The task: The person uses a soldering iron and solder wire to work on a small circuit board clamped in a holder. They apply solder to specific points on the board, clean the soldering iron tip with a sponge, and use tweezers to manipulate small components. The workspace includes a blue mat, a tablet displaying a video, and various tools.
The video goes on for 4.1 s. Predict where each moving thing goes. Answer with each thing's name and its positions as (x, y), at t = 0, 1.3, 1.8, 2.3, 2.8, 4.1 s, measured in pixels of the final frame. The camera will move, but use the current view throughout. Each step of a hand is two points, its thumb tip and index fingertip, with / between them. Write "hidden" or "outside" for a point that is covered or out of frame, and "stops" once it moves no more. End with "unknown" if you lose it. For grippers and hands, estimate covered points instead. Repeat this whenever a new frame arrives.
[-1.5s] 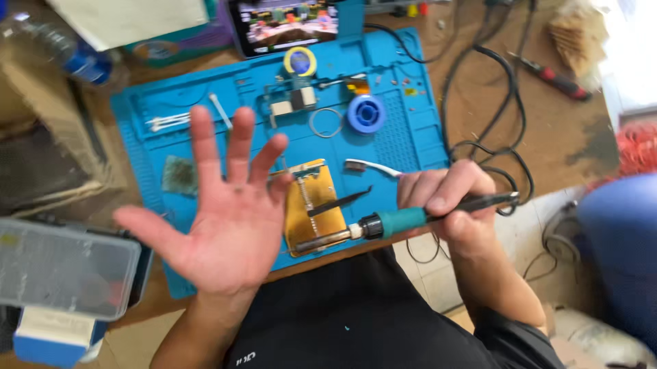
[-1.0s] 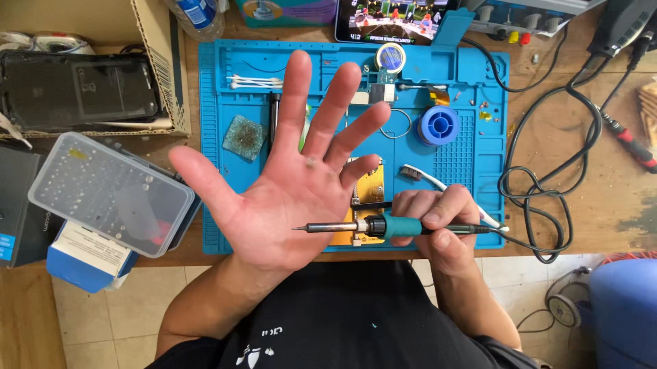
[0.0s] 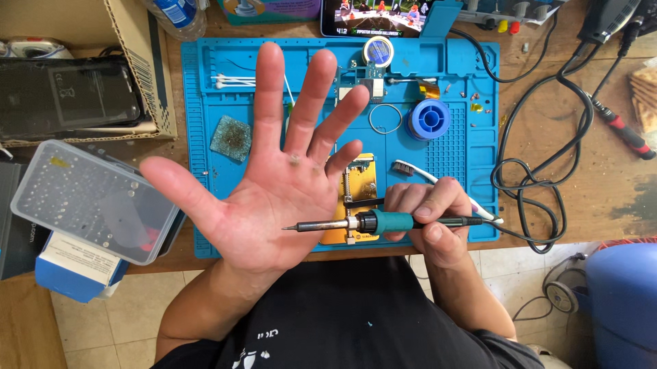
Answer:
soldering iron with teal grip: (392, 221) (393, 220) (435, 201) (480, 186) (464, 189) (476, 182)
left hand: (145, 174)/(273, 54) (131, 191)/(253, 52) (137, 221)/(226, 74) (317, 204)/(312, 184) (324, 169)/(322, 167) (344, 198)/(314, 210)
right hand: (429, 231)/(422, 220) (430, 229)/(424, 219) (489, 214)/(464, 200) (497, 200)/(514, 189) (491, 203)/(497, 193) (498, 197)/(507, 190)

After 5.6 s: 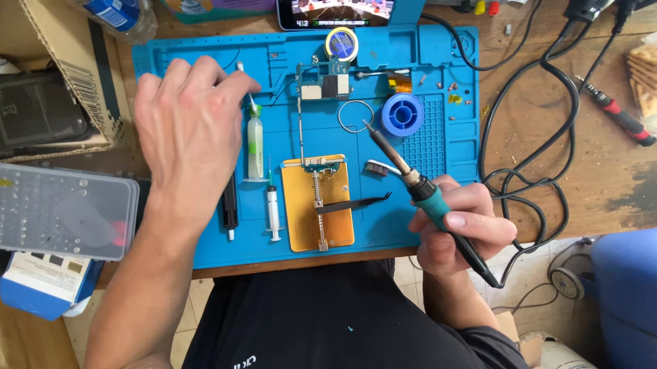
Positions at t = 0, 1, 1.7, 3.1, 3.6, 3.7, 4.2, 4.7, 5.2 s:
soldering iron with teal grip: (431, 205) (439, 182) (442, 159) (381, 146) (378, 150) (379, 150) (379, 151) (388, 152) (382, 153)
white cotton swab: (247, 86) (334, 197) (359, 197) (341, 176) (339, 178) (339, 176) (338, 175) (346, 177) (345, 180)
left hand: (228, 81)/(252, 83) (333, 200)/(329, 191) (347, 228)/(371, 175) (325, 297)/(328, 285) (326, 296)/(328, 284) (328, 296)/(329, 285) stops
right hand: (443, 234)/(456, 224) (367, 230)/(416, 226) (377, 206)/(426, 205) (348, 182)/(363, 175) (346, 185)/(360, 178) (347, 183)/(359, 179) (345, 184)/(358, 180) (352, 185)/(366, 184) (355, 183)/(360, 184)

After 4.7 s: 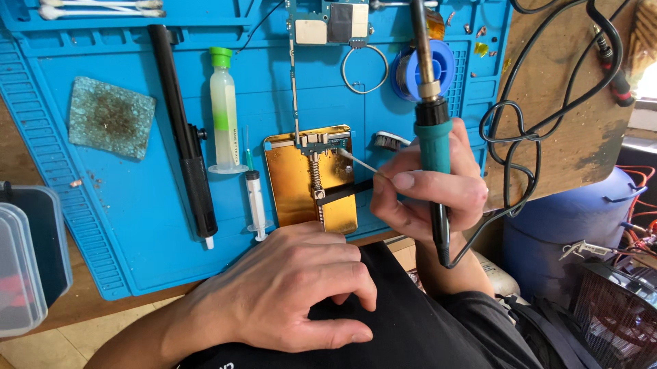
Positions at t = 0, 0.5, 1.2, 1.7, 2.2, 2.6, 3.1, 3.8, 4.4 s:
soldering iron with teal grip: (434, 138) (424, 138) (428, 142) (429, 144) (418, 147) (445, 146) (421, 148) stops
white cotton swab: (370, 168) (367, 172) (369, 170) (369, 170) (378, 173) (385, 175) (368, 174) (375, 171) (376, 176)
left hand: (376, 332)/(364, 308) (376, 330)/(363, 308) (378, 329)/(362, 307) (381, 329)/(367, 306) (389, 334)/(376, 308) (397, 364)/(385, 327) (392, 354)/(379, 318) (389, 346)/(379, 312) (388, 341)/(376, 311)
right hand: (376, 178)/(405, 184) (379, 174)/(398, 184) (378, 174)/(400, 187) (381, 173)/(402, 187) (405, 169)/(396, 182) (399, 181)/(415, 185) (383, 174)/(396, 183) (388, 169)/(396, 180) (387, 179)/(395, 185)

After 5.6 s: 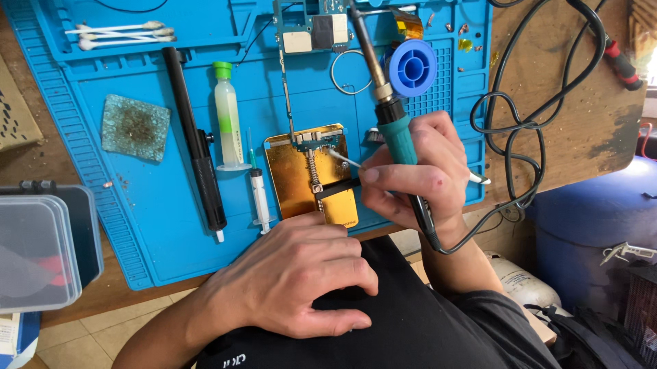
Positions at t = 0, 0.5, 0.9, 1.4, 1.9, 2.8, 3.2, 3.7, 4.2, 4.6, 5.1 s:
soldering iron with teal grip: (396, 135) (430, 137) (458, 124) (500, 159) (516, 211) (503, 215) (506, 218) (554, 262) (533, 268) (504, 288) (464, 275)
white cotton swab: (356, 164) (362, 155) (384, 120) (348, 113) stops
blue spool of solder wire: (412, 68) (412, 68) (412, 68) (412, 68) (412, 68) (405, 83) (404, 116) (217, 220) (189, 252) (191, 252) (207, 252)
left hand: (376, 318)/(367, 291) (377, 324)/(367, 294) (380, 331)/(371, 304) (380, 326)/(373, 305) (370, 294)/(340, 280) (403, 122)/(415, 87) (424, 146)/(406, 125) (197, 261)/(188, 215) (135, 311)/(189, 238) (149, 324)/(223, 243) (164, 304)/(244, 256)
right hand: (364, 171)/(372, 174) (388, 155)/(399, 175) (400, 136)/(419, 161) (483, 215)/(506, 188) (534, 260)/(545, 220) (478, 231)/(518, 232) (467, 221)/(518, 239) (604, 284)/(563, 252) (578, 289)/(548, 256) (517, 311)/(539, 298) (455, 295)/(470, 308)

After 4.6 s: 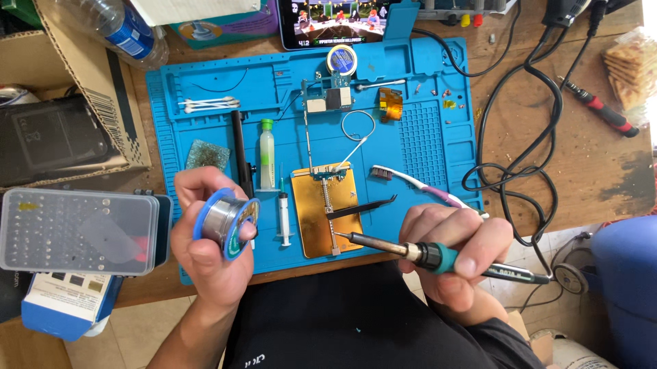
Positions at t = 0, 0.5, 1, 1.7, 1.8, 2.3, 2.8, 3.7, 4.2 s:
soldering iron with teal grip: (438, 258) (416, 255) (388, 201) (382, 196) (384, 194) (386, 200) (394, 195) (388, 198) (452, 199)
blue spool of solder wire: (227, 223) (236, 225) (283, 225) (292, 243) (293, 237) (289, 233) (274, 223) stops
left hand: (198, 245)/(248, 227) (207, 241)/(260, 235) (253, 243)/(279, 219) (277, 254)/(291, 230) (299, 245)/(293, 226) (325, 225)/(320, 214) (309, 203)/(311, 207) (308, 213)/(310, 208) (299, 197)/(308, 200)
right hand: (447, 275)/(465, 266) (410, 272)/(421, 281) (389, 236)/(376, 218) (344, 226)/(382, 219) (346, 224)/(381, 215) (348, 226)/(385, 226) (341, 226)/(386, 214) (342, 219)/(378, 218) (503, 236)/(456, 201)

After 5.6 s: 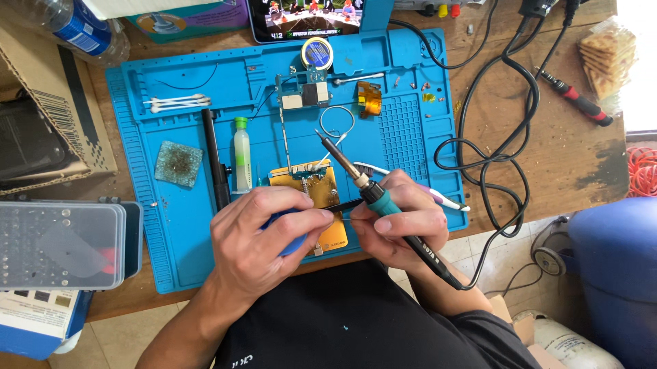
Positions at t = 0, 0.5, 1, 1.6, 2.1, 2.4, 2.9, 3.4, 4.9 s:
soldering iron with teal grip: (384, 207) (450, 184) (433, 198) (433, 198) (431, 199) (431, 199) (432, 199) (432, 175) (424, 190)
blue spool of solder wire: (284, 232) (237, 222) (251, 228) (253, 230) (255, 229) (256, 229) (261, 226) (221, 231) (199, 203)
left hand: (329, 215)/(326, 214) (280, 190)/(277, 197) (296, 206)/(294, 207) (296, 207)/(294, 209) (298, 206)/(296, 208) (300, 212)/(300, 208) (306, 208)/(302, 206) (265, 207)/(259, 208) (243, 208)/(214, 179)
right hand: (356, 222)/(383, 228) (479, 200)/(465, 184) (465, 200)/(454, 188) (461, 200)/(451, 188) (458, 200)/(451, 190) (459, 201)/(450, 188) (456, 201)/(449, 187) (452, 181)/(449, 168) (436, 195)/(437, 185)

